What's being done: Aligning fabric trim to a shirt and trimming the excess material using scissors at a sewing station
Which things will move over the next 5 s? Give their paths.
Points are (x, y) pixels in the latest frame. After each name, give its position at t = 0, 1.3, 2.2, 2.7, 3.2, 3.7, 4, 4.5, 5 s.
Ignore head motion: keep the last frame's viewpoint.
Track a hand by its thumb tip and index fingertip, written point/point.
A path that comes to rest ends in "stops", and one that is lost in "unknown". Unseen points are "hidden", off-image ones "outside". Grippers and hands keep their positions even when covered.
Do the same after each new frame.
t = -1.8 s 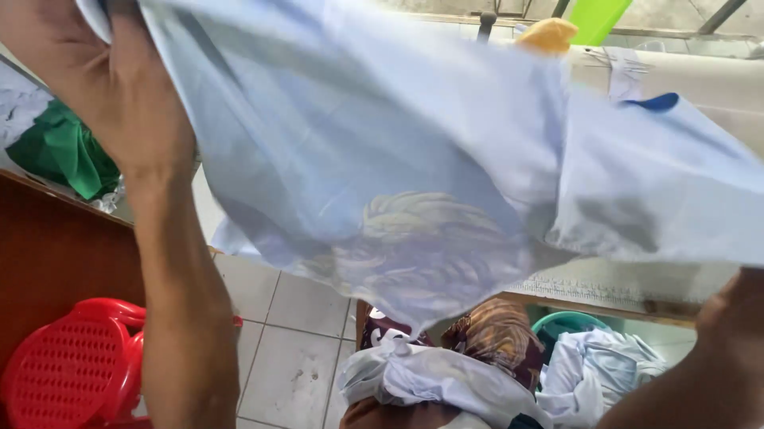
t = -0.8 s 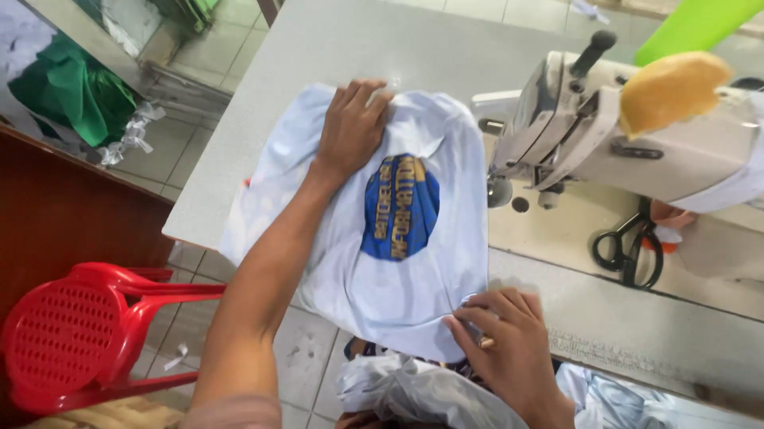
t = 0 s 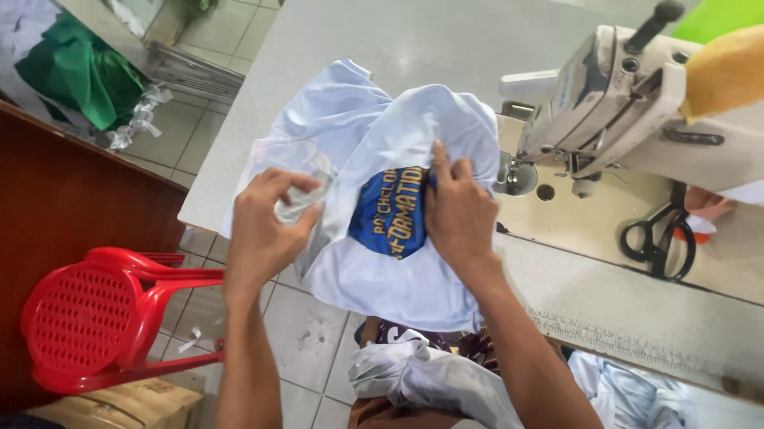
light blue inside-out shirt: (376, 203) (327, 119) (353, 168) (374, 179) (382, 174) (386, 165) (381, 167) (393, 147) (400, 140)
right hand: (431, 190)/(441, 151) (417, 124)/(411, 150) (443, 231)/(442, 215) (510, 228)/(516, 223) (513, 228)/(508, 207) (495, 257)/(505, 204) (496, 260)/(502, 210) (520, 238)/(531, 188) (521, 240)/(536, 182)

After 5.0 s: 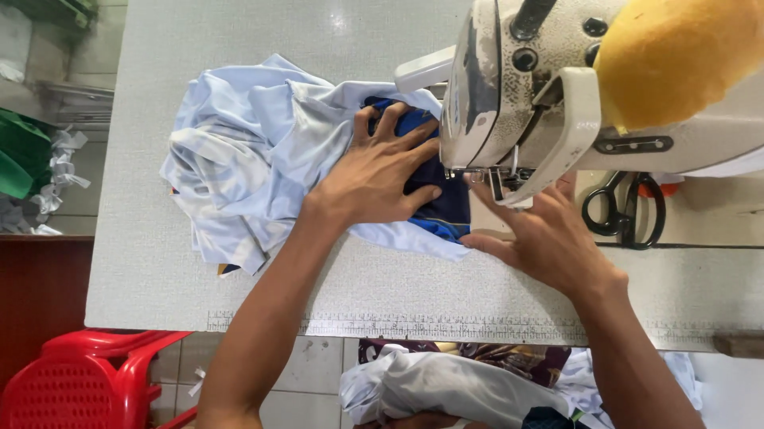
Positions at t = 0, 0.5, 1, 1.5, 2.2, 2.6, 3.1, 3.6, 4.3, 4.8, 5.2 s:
peach fabric trim band: hidden hidden hidden hidden (679, 173) (636, 251) (558, 390) (601, 428) outside outside (450, 381)
left hand: (438, 194)/(449, 145) (448, 214)/(438, 145) (444, 225)/(440, 140) (444, 224)/(440, 142) (459, 405)/(467, 378) outside/(547, 394) (500, 379)/(521, 326) outside/(538, 273) outside (498, 404)/(503, 404) (482, 390)/(452, 368)
right hand: (468, 246)/(466, 180) (454, 233)/(459, 180) (454, 246)/(461, 181) (455, 249)/(465, 180) (690, 177)/(686, 169) (660, 341)/(651, 347) (643, 325)/(623, 317) (534, 379)/(541, 352) outside/(528, 419) outside (472, 374)/(467, 362)

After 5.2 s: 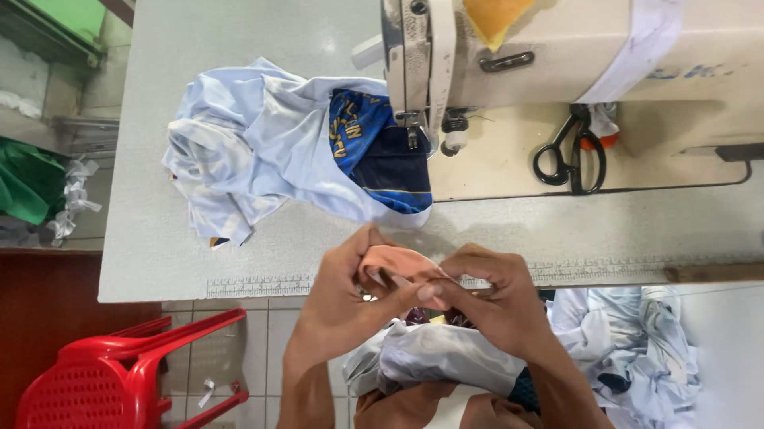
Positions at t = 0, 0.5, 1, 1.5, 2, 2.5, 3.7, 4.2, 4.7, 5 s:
light blue inside-out shirt: (292, 149) (282, 147) (281, 148) (283, 144) (281, 142) (272, 141) stops
peach fabric trim band: (401, 272) (375, 199) (389, 183) (390, 183) (398, 174) (416, 177) hidden (363, 153) (363, 153) (396, 190)
left hand: (429, 280)/(407, 270) (383, 171)/(355, 154) (410, 144)/(388, 133) (416, 144)/(418, 148) (422, 149)/(419, 137) (433, 182)/(427, 146) (450, 199)/(431, 144) (440, 187)/(433, 138) (433, 190)/(421, 147) (403, 141)/(395, 138)
right hand: (430, 284)/(427, 278) (413, 170)/(409, 152) (412, 181)/(413, 164) (421, 186)/(417, 158) (422, 189)/(430, 154) (444, 195)/(421, 145) (446, 192)/(426, 148) (438, 192)/(427, 144) (432, 197)/(429, 150) (417, 192)/(422, 143)

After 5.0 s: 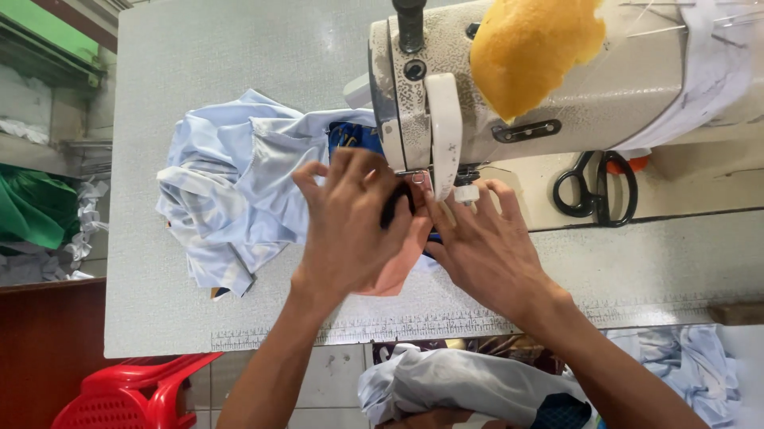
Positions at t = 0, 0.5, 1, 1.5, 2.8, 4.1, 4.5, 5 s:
peach fabric trim band: (400, 244) (395, 244) (401, 241) (403, 237) (392, 219) (390, 205) stops
left hand: (405, 197)/(396, 191) (362, 225)/(408, 201) (409, 201)/(394, 194) (390, 160)/(381, 161) (415, 218)/(415, 198) (408, 204)/(409, 184) (407, 201)/(408, 180) (405, 199)/(406, 178)
right hand: (423, 240)/(426, 187) (422, 241)/(425, 191) (427, 250)/(428, 197) (424, 250)/(427, 198) (418, 251)/(418, 203) (414, 234)/(411, 183) stops

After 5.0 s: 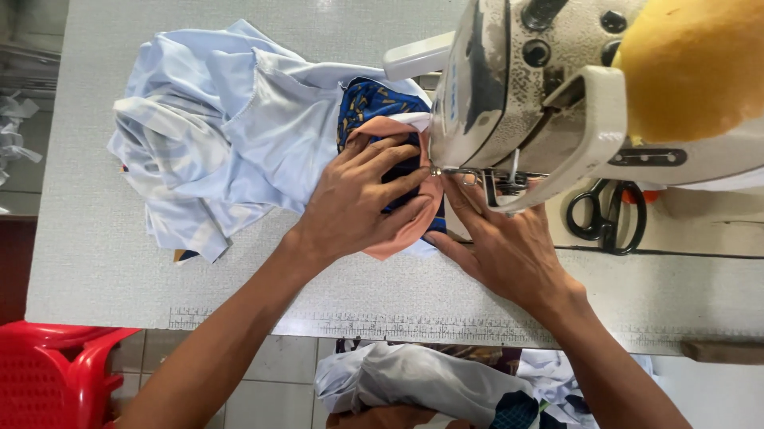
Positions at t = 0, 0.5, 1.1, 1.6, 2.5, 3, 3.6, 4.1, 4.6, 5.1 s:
light blue inside-out shirt: (265, 137) (258, 138) (259, 145) (254, 163) (278, 235) (273, 229) (276, 235) (277, 235) (284, 224) (278, 217)
peach fabric trim band: (408, 191) (410, 187) (405, 185) (372, 167) (393, 217) (411, 223) (429, 282) (432, 250) (437, 246) (438, 239)
left hand: (430, 195)/(435, 171) (429, 193)/(430, 168) (409, 246)/(395, 218) (370, 228)/(381, 211) (374, 258)/(385, 233) (401, 267)/(401, 216) (423, 291)/(409, 326) (429, 257)/(430, 256) (441, 276)/(436, 276) (438, 270)/(444, 266)
right hand: (432, 228)/(440, 176) (429, 229)/(437, 172) (443, 242)/(438, 215) (431, 272)/(439, 251) (433, 359)/(441, 349) (435, 317)/(439, 324) (452, 258)/(460, 237) (450, 270)/(440, 269) (453, 290)/(445, 275) (447, 297)/(446, 276)

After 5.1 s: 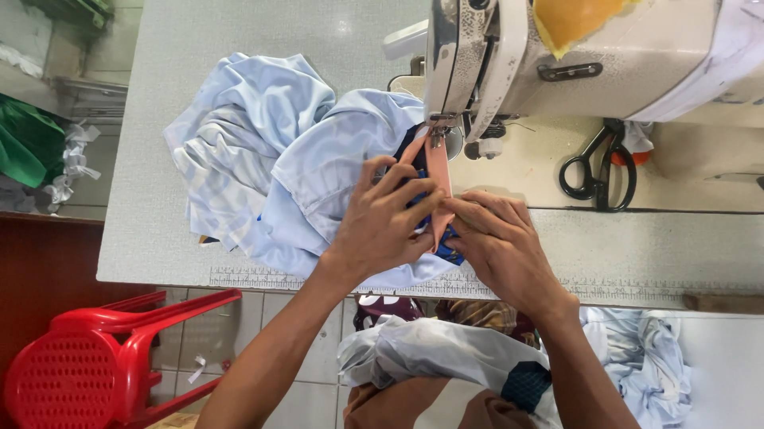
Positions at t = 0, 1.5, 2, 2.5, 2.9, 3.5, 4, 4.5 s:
light blue inside-out shirt: (301, 167) (297, 121) (299, 122) (296, 156) (297, 169) (296, 166) (303, 168) (298, 175)
peach fabric trim band: (434, 185) (429, 150) (408, 157) (431, 207) (424, 215) (415, 197) (408, 207) (428, 220)
left hand: (434, 210)/(438, 204) (426, 162)/(429, 162) (374, 188)/(370, 156) (447, 302)/(432, 285) (420, 245)/(394, 197) (423, 255)/(392, 252) (429, 233)/(407, 234) (434, 245)/(407, 306)
right hand: (445, 238)/(444, 220) (435, 212)/(435, 180) (431, 229)/(430, 212) (427, 294)/(429, 285) (446, 292)/(447, 292) (458, 277)/(462, 285) (458, 246)/(465, 239) (443, 221)/(438, 219)

